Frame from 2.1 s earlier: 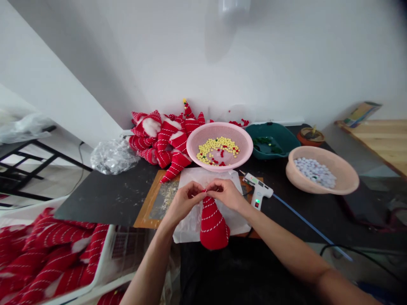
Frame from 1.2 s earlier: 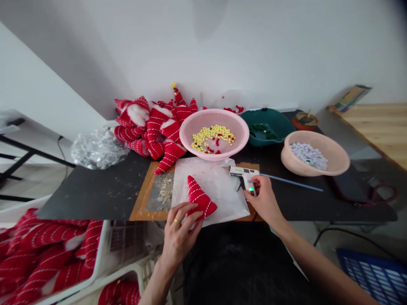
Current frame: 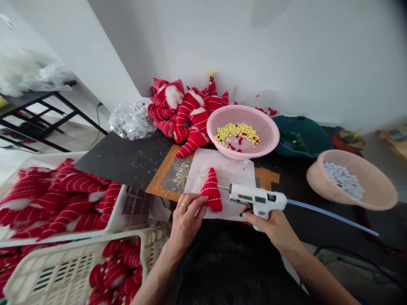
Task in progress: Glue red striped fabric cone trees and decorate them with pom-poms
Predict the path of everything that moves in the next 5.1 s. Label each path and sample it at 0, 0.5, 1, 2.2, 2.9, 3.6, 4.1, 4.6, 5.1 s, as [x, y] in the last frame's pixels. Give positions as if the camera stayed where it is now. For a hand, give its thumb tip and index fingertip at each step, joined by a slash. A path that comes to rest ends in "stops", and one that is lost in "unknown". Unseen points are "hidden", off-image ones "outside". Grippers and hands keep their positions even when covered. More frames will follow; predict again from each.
white hot glue gun: [259, 199] [257, 200] [247, 208] [251, 209] [248, 198] [249, 200] [250, 201] [252, 189] [246, 191]
left hand: [203, 203]/[209, 201] [203, 204]/[205, 209] [206, 203]/[207, 203] [208, 204]/[210, 203] [211, 207]/[212, 207] [213, 206]/[214, 206] [212, 206]/[215, 205] stops
right hand: [244, 213]/[242, 210] [244, 215]/[240, 212] [242, 222]/[240, 222] [246, 221]/[242, 219] [242, 208]/[237, 200] [243, 209]/[236, 198] [244, 209]/[237, 198] [243, 198]/[239, 189] [239, 201]/[234, 191]

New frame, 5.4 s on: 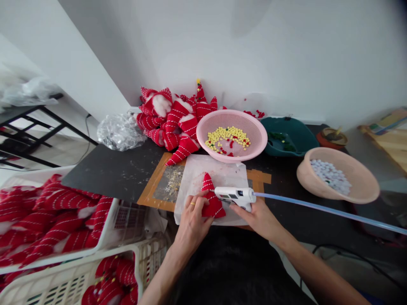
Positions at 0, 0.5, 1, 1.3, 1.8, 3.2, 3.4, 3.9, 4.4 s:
white hot glue gun: [237, 195] [234, 187] [233, 189] [234, 189] [240, 183] [234, 176] [231, 176] [228, 176] [227, 177]
left hand: [205, 214]/[208, 209] [205, 215]/[209, 208] [207, 199]/[205, 195] [209, 192]/[210, 183] [209, 194]/[212, 189] [209, 188]/[212, 184] [206, 183]/[210, 184] [203, 178]/[204, 173] [204, 179]/[206, 176]
right hand: [232, 205]/[227, 195] [228, 196]/[225, 190] [228, 199]/[226, 188] [230, 199]/[227, 189] [232, 192]/[229, 187] [228, 184]/[231, 194] [224, 184]/[227, 192] [223, 184]/[223, 188] [222, 186]/[223, 188]

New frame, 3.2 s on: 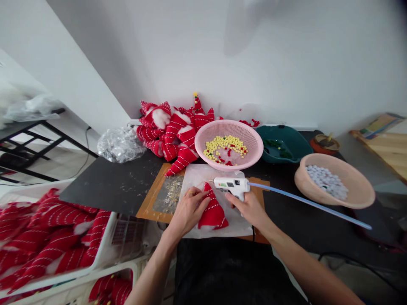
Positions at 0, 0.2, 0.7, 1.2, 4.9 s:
white hot glue gun: [233, 185] [230, 185] [228, 185] [226, 186] [251, 195]
left hand: [208, 198]/[212, 194] [205, 193]/[210, 194] [203, 188]/[203, 183] [204, 189]/[206, 185] unknown
right hand: [227, 193]/[230, 203] [224, 193]/[227, 201] [223, 194]/[223, 197] [222, 195]/[223, 198] [246, 205]/[245, 203]

